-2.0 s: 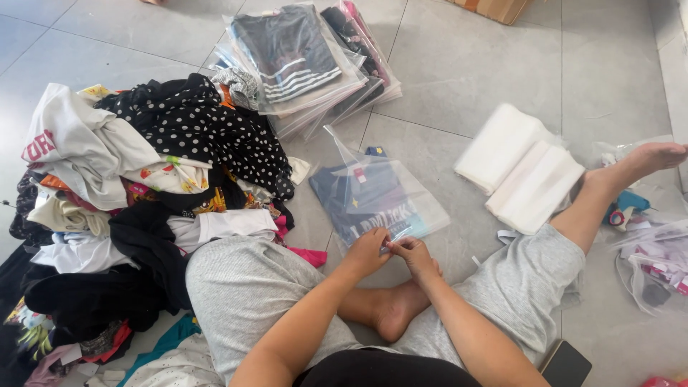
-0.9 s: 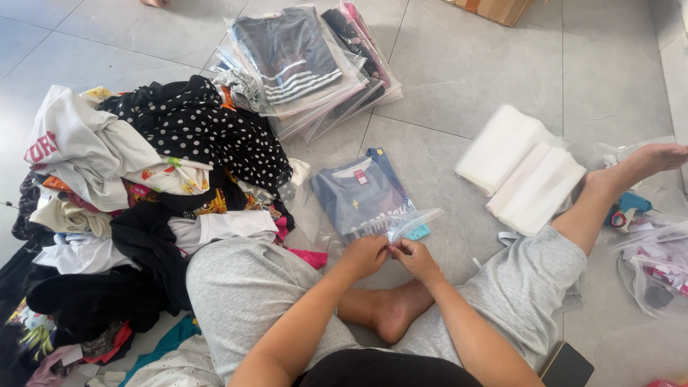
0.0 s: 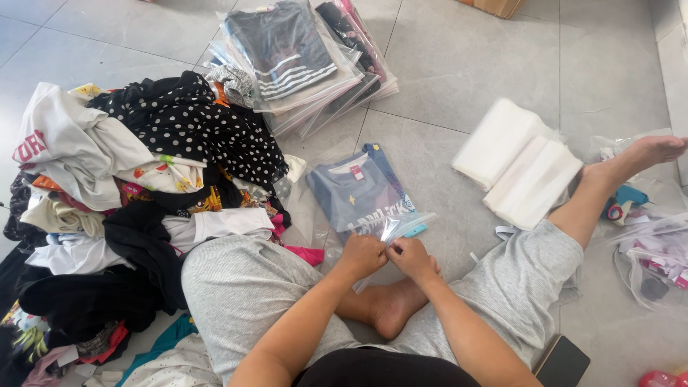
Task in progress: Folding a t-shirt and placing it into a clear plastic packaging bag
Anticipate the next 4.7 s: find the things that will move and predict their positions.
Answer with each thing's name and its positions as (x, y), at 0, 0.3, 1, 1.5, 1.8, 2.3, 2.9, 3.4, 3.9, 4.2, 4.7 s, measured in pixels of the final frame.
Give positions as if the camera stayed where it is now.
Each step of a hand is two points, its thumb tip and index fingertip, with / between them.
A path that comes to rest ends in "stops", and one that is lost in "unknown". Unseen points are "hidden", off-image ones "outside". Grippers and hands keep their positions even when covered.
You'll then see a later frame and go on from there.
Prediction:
clear plastic zip bag: (378, 206) (378, 205) (387, 213) (388, 218) (388, 218) (391, 231) (391, 235) (389, 228) (382, 227) (385, 229) (396, 244)
left hand: (385, 251)/(379, 253) (381, 242)/(376, 247) (389, 248)/(378, 254) (385, 228)/(379, 228) (359, 209)/(355, 208) (395, 244)/(390, 241) (375, 213)/(367, 220) (402, 240)/(392, 241) (397, 229)/(388, 236) (395, 238)/(384, 235) (413, 279)/(405, 257)
right hand: (389, 246)/(394, 255) (387, 239)/(393, 248) (404, 230)/(410, 234) (395, 228)/(395, 238) (421, 221)/(419, 224) (417, 223)/(417, 231) (432, 220)/(431, 224) (426, 225)/(428, 220) (420, 228)/(416, 224) (431, 221)/(426, 217) (450, 222)/(456, 202)

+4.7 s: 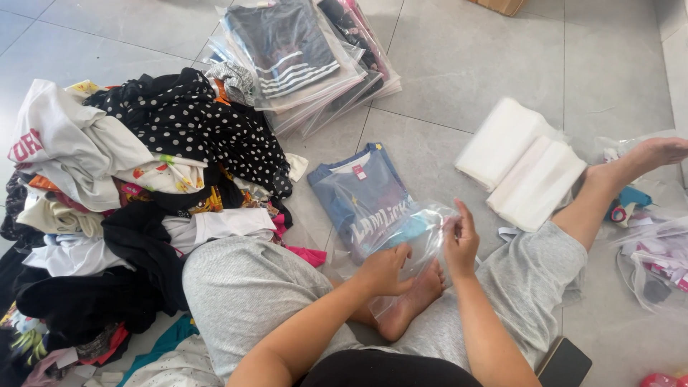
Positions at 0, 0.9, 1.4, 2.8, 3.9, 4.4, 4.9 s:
blue printed t-shirt: (365, 197) (365, 197) (365, 197) (365, 197) (365, 197) (365, 197) (379, 202)
clear plastic zip bag: (396, 245) (398, 189) (398, 189) (398, 215) (328, 165) (331, 155) (321, 149)
left hand: (413, 280)/(405, 258) (380, 237)/(373, 236) (379, 241)/(373, 247) (352, 191)/(352, 187) (311, 163)/(277, 153) (331, 187)/(330, 186) (320, 179)/(317, 164)
right hand: (450, 222)/(456, 202) (380, 251)/(380, 233) (394, 242)/(394, 243) (377, 282)/(379, 280) (355, 223)/(350, 223) (353, 272)/(347, 236) (401, 252)/(395, 251)

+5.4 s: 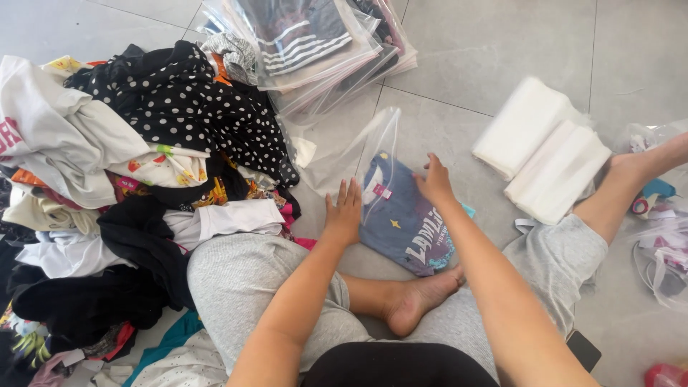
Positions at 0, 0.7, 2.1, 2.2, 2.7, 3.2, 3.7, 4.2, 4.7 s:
blue printed t-shirt: (411, 216) (408, 222) (441, 213) (452, 207) (437, 213) (429, 217) (425, 216) (418, 217) (417, 222)
clear plastic zip bag: (346, 151) (343, 161) (335, 146) (350, 149) (410, 173) (422, 162) (424, 162) (400, 165) (393, 164)
left hand: (357, 233)/(356, 186) (361, 223)/(363, 181) (356, 172)/(365, 159) (376, 188)/(385, 178) (391, 221)/(397, 198) (422, 212)/(439, 209) (367, 185)/(366, 183) (407, 198)/(394, 180) (388, 193)/(378, 189)
right hand: (415, 175)/(429, 155) (394, 186)/(392, 187) (444, 191)/(440, 199) (460, 187)/(456, 194) (430, 201)/(438, 210) (410, 207)/(412, 210) (420, 190)/(426, 207) (405, 191)/(412, 202) (396, 195)/(406, 205)

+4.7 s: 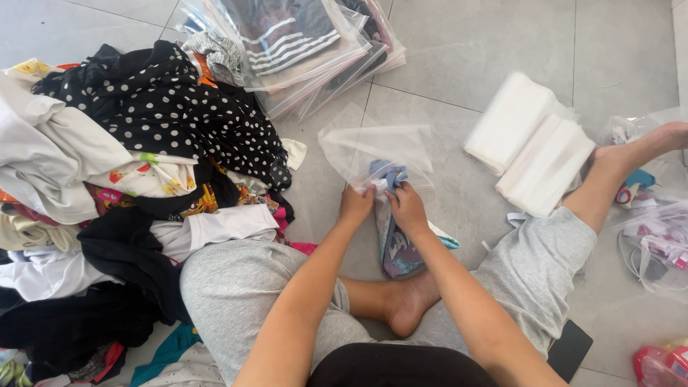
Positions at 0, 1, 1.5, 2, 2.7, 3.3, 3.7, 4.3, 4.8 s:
blue printed t-shirt: (404, 217) (414, 212) (388, 218) (395, 227) (380, 196) (405, 196) (417, 201) (401, 185) (399, 183)
clear plastic zip bag: (378, 159) (424, 183) (358, 180) (370, 185) (402, 185) (420, 183) (428, 184) (412, 180) (412, 176)
left hand: (374, 188)/(364, 184) (421, 204)/(413, 199) (367, 204)/(366, 208) (383, 192)/(371, 163) (439, 243)/(440, 249) (368, 208)/(367, 200) (388, 238)/(379, 238) (380, 250)/(371, 244) (376, 241)/(365, 242)
right hand: (383, 190)/(392, 201) (424, 201)/(433, 189) (369, 190)/(380, 198) (367, 207)/(368, 205) (388, 175)/(380, 178) (420, 164)/(419, 176) (424, 159)/(426, 175) (395, 155)/(406, 158) (420, 159)/(427, 152)

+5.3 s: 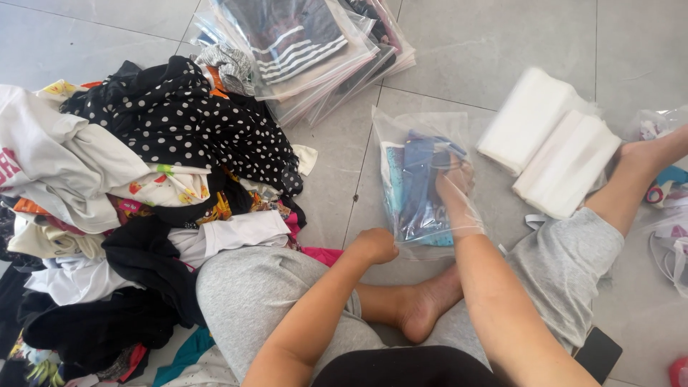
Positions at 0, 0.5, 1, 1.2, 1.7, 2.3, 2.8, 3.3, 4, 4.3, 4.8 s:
blue printed t-shirt: (419, 190) (419, 193) (417, 190) (414, 190) (408, 184) (402, 187) (409, 187) (402, 190) (398, 194) stops
clear plastic zip bag: (427, 184) (426, 186) (423, 183) (417, 183) (407, 183) (407, 184) (408, 185) (400, 187) (395, 195) stops
left hand: (393, 247)/(383, 251) (395, 247)/(385, 254) (398, 244)/(391, 241) (395, 245)/(388, 243) (394, 242)/(386, 245) (382, 236)/(376, 249) (373, 257)/(367, 267) (372, 255)/(368, 262) (361, 201)/(363, 193) (380, 216)/(374, 199) (394, 226)/(385, 197)
right hand: (442, 161)/(451, 150) (443, 168)/(450, 150) (423, 163)/(422, 164) (405, 163)/(405, 159) (375, 166)/(366, 152) (388, 217)/(382, 200) (390, 233)/(389, 197) (373, 247)/(364, 214) (379, 248)/(366, 230) (373, 253)/(365, 238) (406, 258)/(393, 229)

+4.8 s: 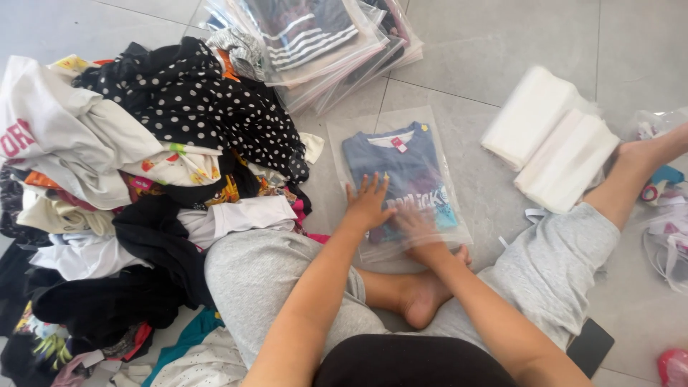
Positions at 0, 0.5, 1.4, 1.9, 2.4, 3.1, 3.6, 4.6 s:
blue printed t-shirt: (400, 181) (384, 164) (386, 162) (385, 161) (391, 166) stops
clear plastic zip bag: (398, 183) (386, 168) (387, 167) (386, 166) (387, 168) (396, 180) stops
left hand: (393, 210)/(385, 181) (391, 240)/(416, 216) (419, 224)/(427, 207) (420, 230)/(427, 216) (419, 221)/(419, 209) (383, 237)/(365, 184) (381, 269)/(384, 237) (372, 256)/(368, 244)
right hand: (404, 242)/(392, 213) (374, 210)/(371, 189) (377, 194)/(371, 174) (378, 202)/(370, 181) (402, 235)/(401, 203) (422, 195)/(446, 178) (426, 221)/(442, 196) (386, 246)/(386, 247)

